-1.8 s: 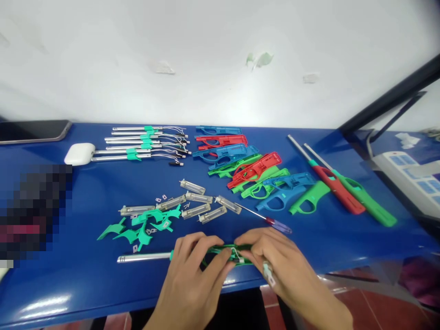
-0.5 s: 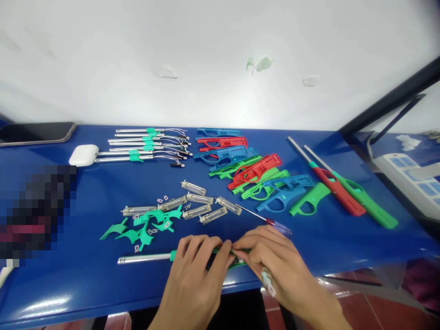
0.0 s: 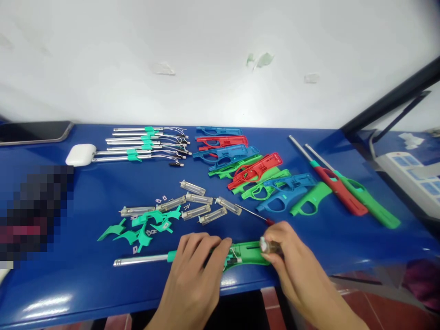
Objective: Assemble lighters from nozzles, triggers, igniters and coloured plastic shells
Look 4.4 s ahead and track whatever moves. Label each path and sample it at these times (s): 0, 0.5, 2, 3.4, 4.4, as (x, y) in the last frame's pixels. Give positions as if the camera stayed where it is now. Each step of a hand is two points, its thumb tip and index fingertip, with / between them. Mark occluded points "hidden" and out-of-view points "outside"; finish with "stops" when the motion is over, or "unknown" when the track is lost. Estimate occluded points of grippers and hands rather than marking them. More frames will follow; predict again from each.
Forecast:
clear plastic gas tank: (272, 247) (251, 249) (250, 252) stops
left hand: (212, 252)/(232, 244) (218, 255)/(232, 251) (218, 256)/(232, 251) (218, 263)/(231, 254) (220, 256)/(232, 252)
right hand: (266, 248)/(262, 248) (251, 254)/(242, 244) (253, 254)/(241, 244) (254, 252)/(238, 246) (248, 253)/(237, 245)

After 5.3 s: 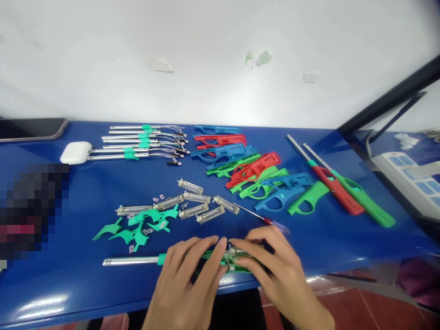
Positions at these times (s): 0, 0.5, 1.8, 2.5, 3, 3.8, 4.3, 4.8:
left hand: (209, 267)/(224, 251) (210, 274)/(225, 262) (213, 267)/(226, 255) (199, 262)/(227, 261) (212, 267)/(226, 257) (215, 265)/(226, 253) (214, 265)/(223, 248) (216, 263)/(225, 258)
right hand: (241, 255)/(232, 242) (250, 255)/(236, 248) (250, 252)/(236, 247) (254, 253)/(235, 249) (253, 252)/(235, 250) (245, 257)/(232, 248) (248, 258)/(235, 249) (243, 260)/(232, 254)

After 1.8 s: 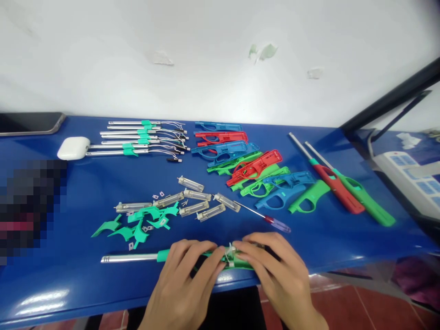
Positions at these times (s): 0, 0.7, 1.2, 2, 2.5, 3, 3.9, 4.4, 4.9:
clear plastic gas tank: (245, 248) (245, 252) (246, 252) (245, 253) (244, 254) (242, 258) (244, 253) (245, 253) (243, 258)
left hand: (213, 265)/(226, 253) (199, 260)/(227, 259) (212, 265)/(226, 255) (215, 262)/(226, 251) (214, 263)/(223, 246) (216, 261)/(225, 256) (211, 261)/(226, 255) (214, 259)/(224, 256) (215, 258)/(223, 259)
right hand: (250, 250)/(236, 245) (255, 251)/(235, 247) (253, 250)/(235, 248) (245, 255)/(232, 246) (248, 256)/(236, 247) (243, 258)/(232, 252) (253, 251)/(238, 243) (254, 252)/(238, 247) (247, 259)/(234, 251)

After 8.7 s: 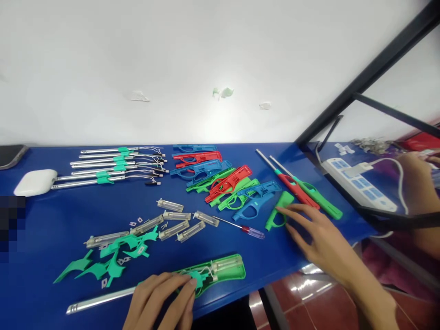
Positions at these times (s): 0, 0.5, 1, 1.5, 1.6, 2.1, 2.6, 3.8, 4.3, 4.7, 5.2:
green lighter body with metal nozzle: (187, 282) (186, 285) (186, 281) (187, 280) (188, 280) (183, 281) (183, 283) (185, 288) (184, 290) (186, 291) (188, 289)
green plastic shell half: (280, 208) (285, 221) (291, 225) (292, 229) (293, 229) (258, 276) (204, 278) (207, 281) (206, 282) (207, 282) (210, 280)
right hand: (287, 223)/(275, 206) (282, 225)/(280, 213) (289, 231)/(287, 219) (288, 237)/(294, 223) (286, 240)/(295, 225) (261, 296)/(259, 263) (198, 304)/(204, 265) (212, 285)/(202, 271) (215, 286)/(206, 274) (216, 287)/(207, 275) (214, 285)/(204, 264)

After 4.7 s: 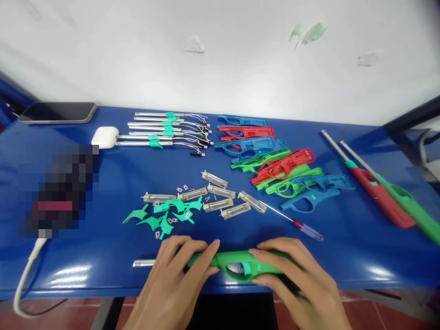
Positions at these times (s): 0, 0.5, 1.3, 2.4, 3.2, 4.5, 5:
green lighter body with metal nozzle: (229, 264) (229, 261) (230, 268) (227, 271) (234, 268) (231, 281) (233, 285)
green plastic shell half: (252, 264) (253, 261) (257, 269) (258, 275) (258, 271) (258, 285) (259, 291)
left hand: (204, 260)/(221, 254) (200, 265)/(219, 251) (189, 266)/(217, 261) (199, 284)/(227, 263) unknown
right hand: (260, 270)/(251, 256) (257, 267)/(248, 245) (261, 271)/(259, 267) (265, 287)/(259, 261) (257, 282)/(252, 266) (267, 294)/(263, 274) (268, 304)/(265, 284)

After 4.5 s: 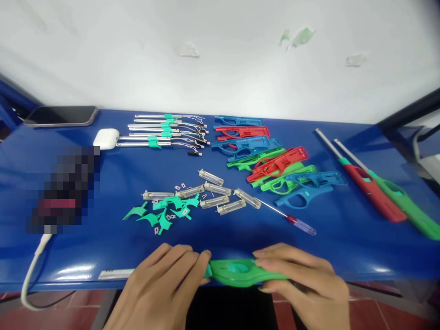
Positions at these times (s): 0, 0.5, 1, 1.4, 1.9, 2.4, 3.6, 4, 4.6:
green lighter body with metal nozzle: (225, 272) (227, 277) (229, 268) (231, 271) (241, 281) (232, 290) (231, 297) (229, 324) (232, 298)
green plastic shell half: (251, 276) (252, 281) (251, 272) (244, 274) (271, 286) (263, 299) (263, 308) outside (263, 318)
left hand: (178, 282)/(208, 261) (180, 283)/(208, 265) (205, 282)/(218, 260) (215, 274)/(229, 258) (202, 286)/(236, 257) (178, 291)/(208, 295) (219, 290)/(201, 283) outside/(188, 329) (211, 275)/(204, 275)
right hand: (259, 284)/(255, 265) (261, 293)/(256, 273) (265, 275)/(252, 261) (248, 274)/(237, 270) (264, 299)/(260, 265) (266, 313)/(259, 287) unknown

